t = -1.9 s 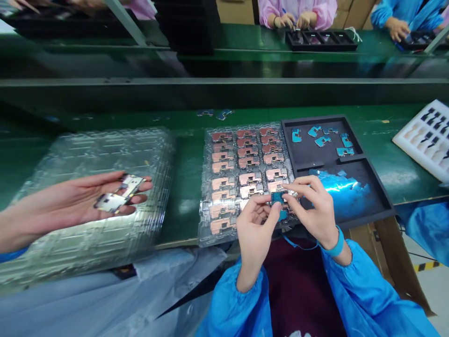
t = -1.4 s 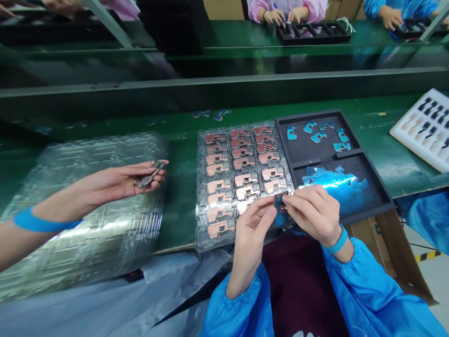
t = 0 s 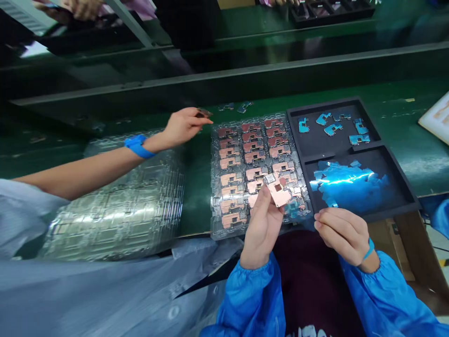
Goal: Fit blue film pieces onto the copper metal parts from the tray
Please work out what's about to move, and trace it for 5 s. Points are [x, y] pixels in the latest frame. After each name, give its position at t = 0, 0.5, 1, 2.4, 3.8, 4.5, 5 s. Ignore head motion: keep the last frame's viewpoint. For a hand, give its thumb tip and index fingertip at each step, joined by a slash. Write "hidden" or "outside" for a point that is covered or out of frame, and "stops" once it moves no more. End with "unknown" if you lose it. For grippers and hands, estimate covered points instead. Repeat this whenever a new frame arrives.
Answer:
copper metal plate: [278, 190] [280, 189] [288, 194] [242, 186] hidden hidden hidden
blue film piece: [307, 219] [360, 187] hidden hidden hidden hidden hidden
blue-filmed metal plate: [244, 107] [244, 107] [244, 107] [244, 107] [244, 107] [272, 95] [311, 108]
blue-filmed metal plate: [226, 107] [226, 107] [226, 107] [226, 107] [226, 107] [226, 107] [258, 79]
left hand: [268, 182]/[277, 182] [274, 184]/[278, 179] [289, 188]/[282, 193] [236, 182]/[234, 177] [227, 136]/[230, 139] [237, 100]/[238, 98] [265, 107]/[266, 103]
right hand: [317, 228]/[310, 237] [348, 182]/[347, 170] [299, 197]/[301, 205] [255, 207]/[236, 191] unknown

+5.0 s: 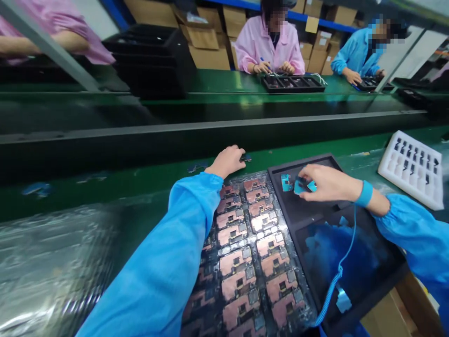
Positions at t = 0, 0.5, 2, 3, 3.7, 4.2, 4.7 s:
blue-filmed metal plate: [245, 157] [294, 193] hidden hidden hidden hidden hidden
copper metal plate: hidden hidden [276, 228] [303, 326] outside outside [278, 327]
blue film piece: hidden hidden [276, 228] [303, 326] outside outside outside
left hand: [244, 163]/[245, 158] [285, 201]/[290, 193] [276, 237]/[274, 230] [299, 323]/[296, 314] [296, 334]/[291, 298] outside/[284, 310] [267, 333]/[274, 297]
right hand: [300, 193]/[301, 181] [302, 197]/[294, 181] [307, 286]/[301, 240] [311, 304]/[305, 323] [309, 316]/[299, 324] outside outside

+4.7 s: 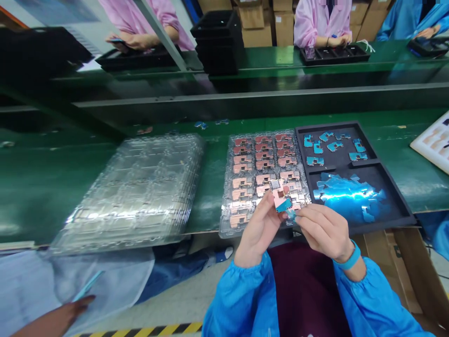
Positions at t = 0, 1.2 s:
left hand: [276, 191]/[282, 190] [288, 195]/[281, 200]
right hand: [300, 223]/[291, 224] [298, 195]/[300, 203]

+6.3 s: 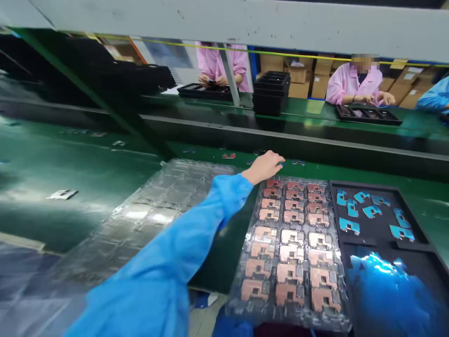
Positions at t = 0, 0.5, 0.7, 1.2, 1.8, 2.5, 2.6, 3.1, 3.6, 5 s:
copper metal plate: [279, 163] [303, 163] [311, 158] [323, 283] [339, 308] [338, 304] [341, 305] [342, 316] [332, 308] [323, 274]
blue film piece: hidden [303, 163] [311, 158] [323, 283] [339, 308] [338, 304] [341, 305] [342, 316] [333, 310] hidden
left hand: [285, 159]/[286, 155] [304, 160]/[304, 157] [310, 162]/[310, 159] [326, 291]/[317, 272] [341, 315]/[329, 287] [334, 300]/[328, 281] [337, 305]/[330, 278] [341, 324]/[332, 284] [327, 303]/[319, 274] [330, 282]/[314, 268]

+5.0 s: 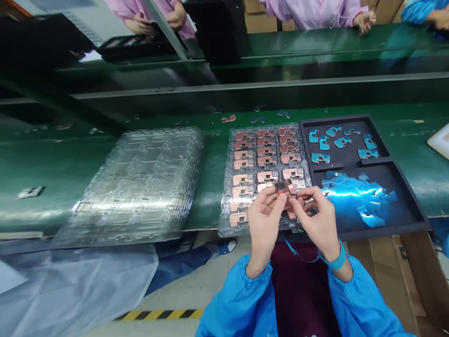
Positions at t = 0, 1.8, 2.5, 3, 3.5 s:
blue-filmed metal plate: [258, 121] [272, 118] [267, 115] [281, 115] [297, 115]
blue-filmed metal plate: [283, 114] [283, 114] [290, 77] [326, 51] [376, 123]
left hand: [289, 193]/[281, 190] [270, 124]/[273, 120] [269, 117]/[273, 118] unknown

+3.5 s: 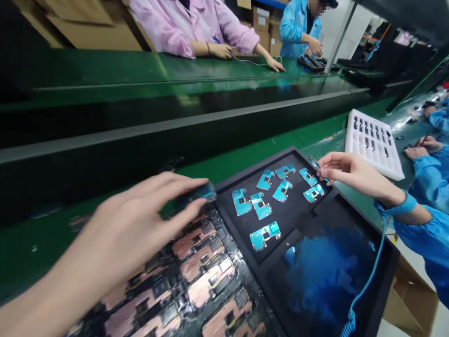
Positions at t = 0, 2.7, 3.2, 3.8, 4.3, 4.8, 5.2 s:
blue-filmed metal plate: hidden [124, 168] [136, 177] outside outside hidden hidden
blue-filmed metal plate: hidden [209, 145] [232, 154] [205, 143] hidden hidden hidden
left hand: [200, 198]/[204, 184] [135, 175]/[128, 171] [144, 192]/[142, 182] outside outside unknown
right hand: [318, 174]/[316, 172] [211, 153]/[211, 136] [232, 160]/[233, 146] [196, 153]/[196, 129] outside [7, 255]/[8, 221] [209, 170]/[203, 159]

